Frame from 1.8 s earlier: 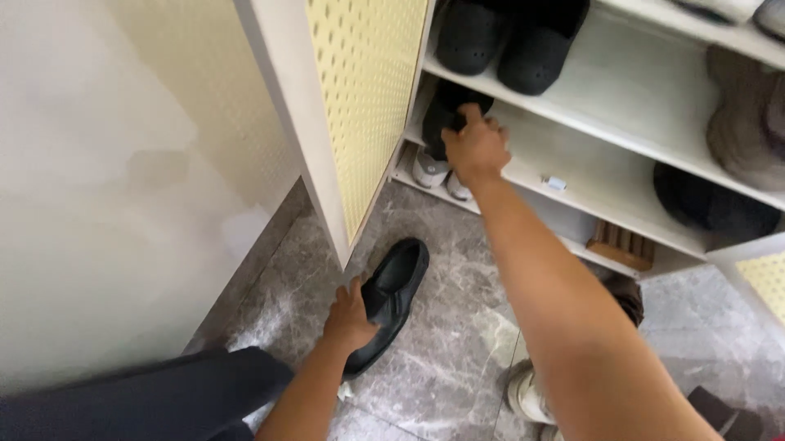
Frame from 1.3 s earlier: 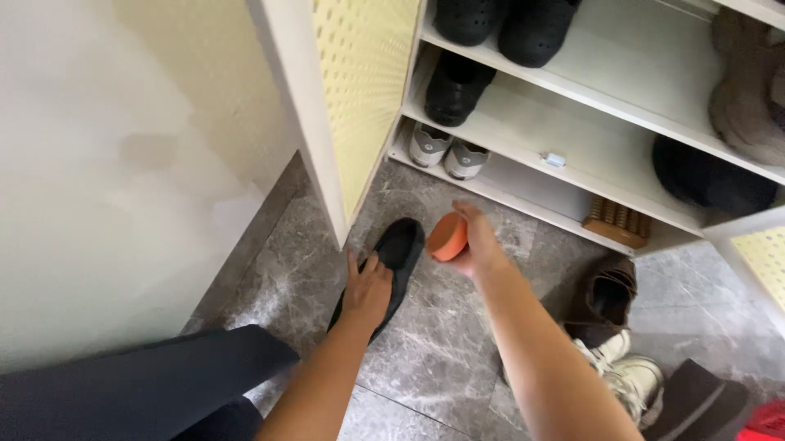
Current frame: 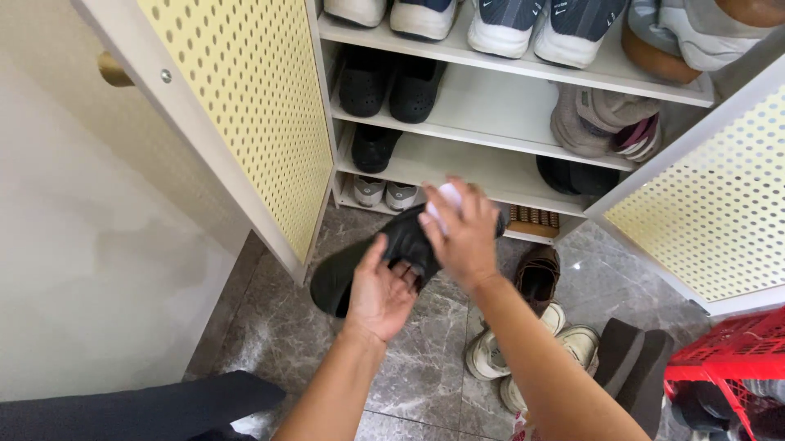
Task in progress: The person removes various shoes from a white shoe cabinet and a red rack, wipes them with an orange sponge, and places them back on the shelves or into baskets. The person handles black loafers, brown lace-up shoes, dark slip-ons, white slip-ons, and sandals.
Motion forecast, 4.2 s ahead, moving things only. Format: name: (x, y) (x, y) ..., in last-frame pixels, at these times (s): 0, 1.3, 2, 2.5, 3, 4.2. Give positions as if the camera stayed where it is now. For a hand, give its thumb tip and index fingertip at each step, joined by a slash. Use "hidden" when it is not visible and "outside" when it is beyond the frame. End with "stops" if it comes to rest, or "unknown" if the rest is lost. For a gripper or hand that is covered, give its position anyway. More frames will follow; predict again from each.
black leather loafer: (395, 254) (413, 211) (384, 270) (361, 276) (413, 235) (403, 173)
orange shoe sponge: (444, 205) (448, 244) (466, 195) (374, 244) (467, 302) (426, 213)
left hand: (380, 239)/(409, 240) (369, 224)/(404, 213) (434, 265)/(426, 243) (431, 274)/(428, 242) (398, 244)/(399, 221) (368, 185)/(368, 149)
right hand: (417, 227)/(420, 200) (455, 234)/(463, 209) (462, 196)/(469, 178) (388, 259)/(385, 234) (476, 241)/(450, 276) (415, 178)/(413, 171)

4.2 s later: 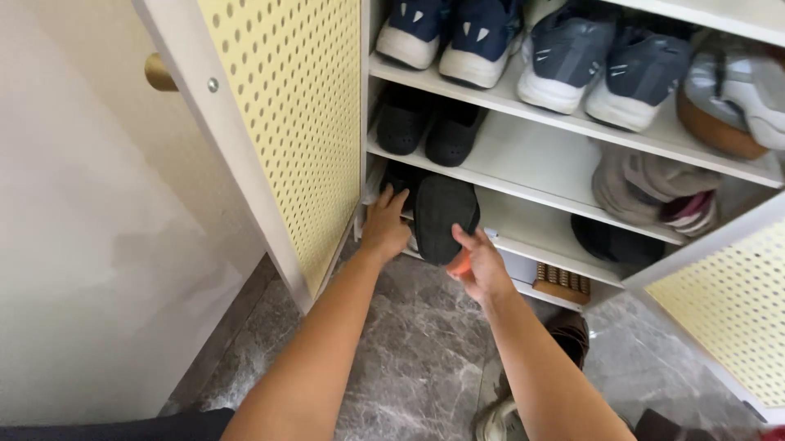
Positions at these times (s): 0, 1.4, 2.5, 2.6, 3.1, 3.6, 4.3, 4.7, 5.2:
black leather loafer: (444, 218) (385, 173) (454, 244) stops
orange shoe sponge: (460, 262) hidden (614, 391) (623, 411) outside outside hidden hidden hidden
brown lace-up shoe: (568, 336) (568, 336) (568, 336) (568, 336) (627, 399) outside outside outside (484, 357)
brown lace-up shoe: hidden hidden hidden hidden outside outside outside outside (472, 345)
left hand: (398, 224)/(402, 187) (409, 233)/(400, 189) (547, 396)/(544, 376) (558, 403)/(556, 372) (565, 425)/(571, 412) outside outside outside (432, 382)/(432, 364)
right hand: (453, 224)/(449, 216) (408, 166)/(425, 164) (613, 371)/(599, 359) (625, 391)/(611, 379) outside outside outside outside (466, 352)/(467, 355)

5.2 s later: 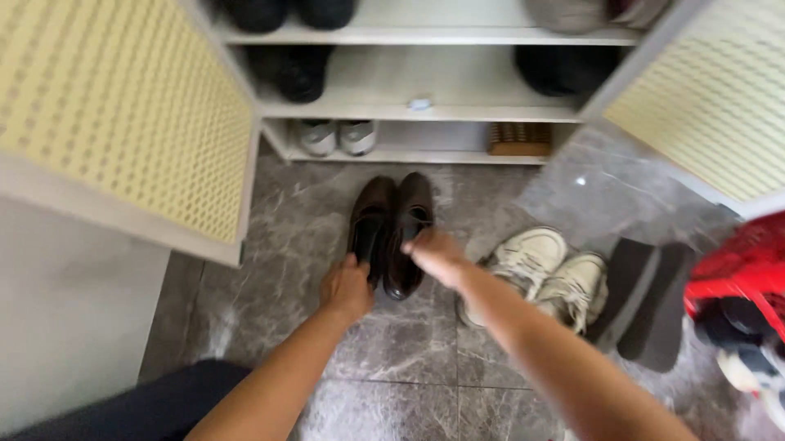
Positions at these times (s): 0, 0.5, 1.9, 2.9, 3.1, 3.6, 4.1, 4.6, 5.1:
orange shoe sponge: hidden (443, 215) (391, 196) (450, 195) (454, 198) (444, 206) (434, 218) (440, 178) (433, 164)
brown lace-up shoe: (370, 227) (354, 210) (354, 210) (354, 210) (354, 210) (372, 213) (374, 205) (399, 153) (379, 182)
brown lace-up shoe: (408, 233) (399, 217) (353, 220) (417, 221) (396, 246) (410, 228) stops
left hand: (372, 281)/(369, 263) (394, 223)/(399, 228) (413, 249)/(410, 236) (370, 205)/(403, 207) (380, 228)/(401, 240) (360, 216)/(361, 230) (359, 204)/(369, 215) (384, 202)/(395, 202) (414, 244)/(412, 231)
right hand: (407, 243)/(413, 247) (448, 186)/(442, 197) (400, 195)/(393, 176) (444, 184)/(450, 168) (453, 183)/(457, 170) (449, 182)/(443, 178) (445, 188)/(425, 196) (438, 163)/(441, 149) (411, 172)/(410, 158)

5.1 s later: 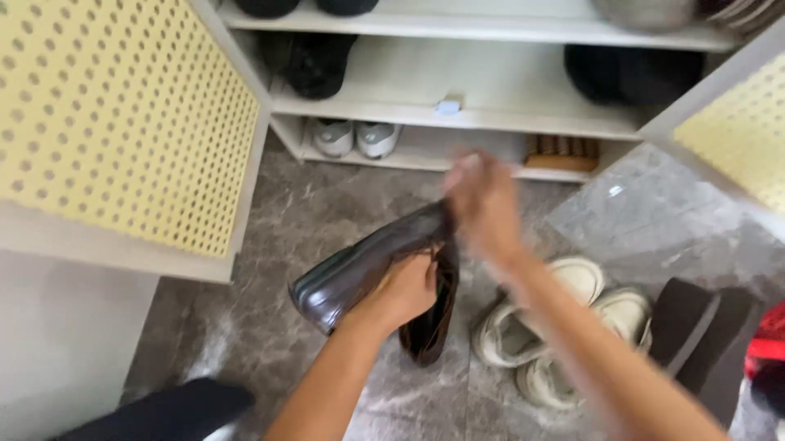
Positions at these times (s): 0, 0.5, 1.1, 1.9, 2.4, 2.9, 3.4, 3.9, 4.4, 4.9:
orange shoe sponge: (464, 178) (403, 198) (422, 178) (403, 242) (427, 324) (435, 273) (481, 140) (527, 10) (447, 129) (350, 85)
brown lace-up shoe: hidden hidden hidden (350, 241) (347, 298) (202, 274) hidden hidden hidden hidden
brown lace-up shoe: (430, 312) (430, 312) (430, 312) (430, 312) (423, 294) (426, 245) hidden outside hidden (269, 29)
left hand: (436, 267)/(435, 250) (426, 274)/(429, 251) (432, 268)/(432, 243) (364, 208)/(376, 201) (382, 245)/(382, 251) (357, 322)/(360, 299) (263, 245)/(271, 191) (350, 65)/(340, 35) (219, 179)/(224, 125) (215, 181)/(206, 147)
right hand: (437, 187)/(437, 169) (403, 218)/(400, 198) (413, 204)/(404, 174) (406, 243)/(410, 214) (427, 379)/(415, 340) (442, 321)/(423, 297) (485, 268)/(454, 225) (513, 98)/(492, 55) (438, 236)/(419, 183) (346, 147)/(333, 118)

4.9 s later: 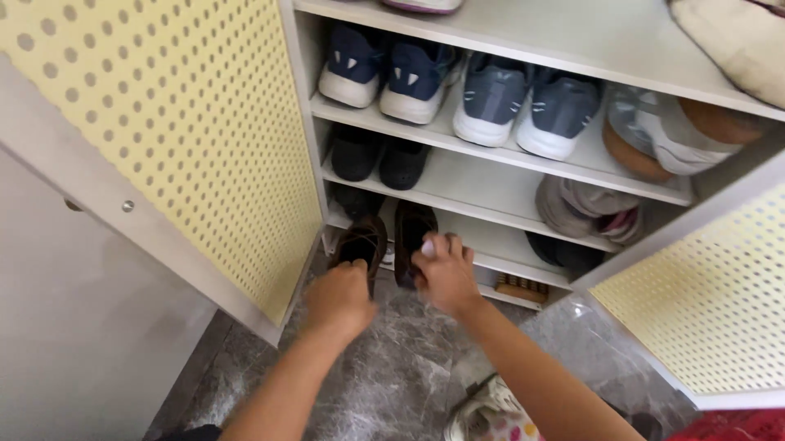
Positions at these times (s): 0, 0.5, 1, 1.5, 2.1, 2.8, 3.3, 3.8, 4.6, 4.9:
orange shoe sponge: (428, 249) (421, 213) (485, 324) (437, 325) (456, 332) (534, 338) (521, 341) (441, 249) (437, 237) (528, 316)
brown lace-up shoe: (361, 249) (348, 252) (415, 286) (441, 259) (454, 266) (453, 287) (470, 270) (440, 216) (404, 211) (404, 211)
brown lace-up shoe: (413, 240) (400, 214) stops
left hand: (363, 300)/(358, 278) (357, 301)/(353, 282) (388, 285)/(391, 271) (402, 262)/(412, 264) (421, 265)/(433, 275) (398, 232)/(410, 244) (404, 237)/(396, 198) (400, 245)/(396, 202) (398, 238)/(393, 216) (455, 305)/(465, 295)
right hand: (420, 281)/(415, 264) (411, 224)/(403, 213) (470, 295)/(458, 291) (451, 280)/(435, 298) (466, 287)/(449, 309) (522, 303)/(505, 310) (520, 301)/(508, 303) (455, 219)/(444, 225) (431, 208)/(430, 217) (518, 288)/(509, 289)

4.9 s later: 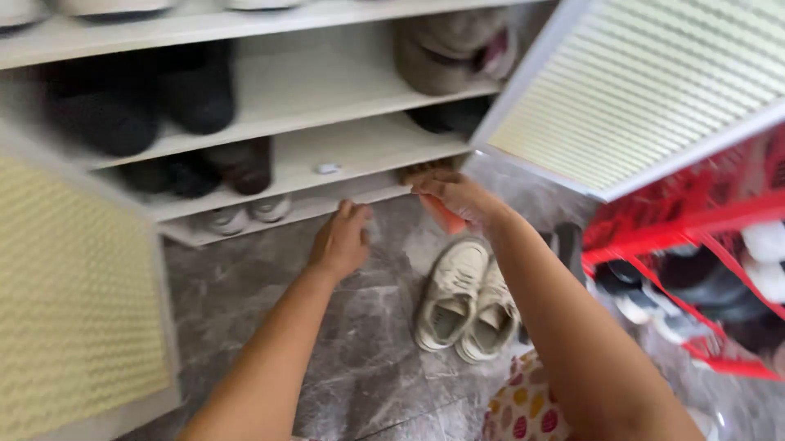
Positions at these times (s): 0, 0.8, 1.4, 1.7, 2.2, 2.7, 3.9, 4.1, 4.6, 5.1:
orange shoe sponge: (442, 211) (608, 400) outside outside outside hidden outside outside hidden hidden
left hand: (362, 234)/(367, 218) (549, 380)/(553, 361) outside outside outside unknown
right hand: (419, 185)/(412, 189) (629, 378)/(612, 365) outside outside outside unknown

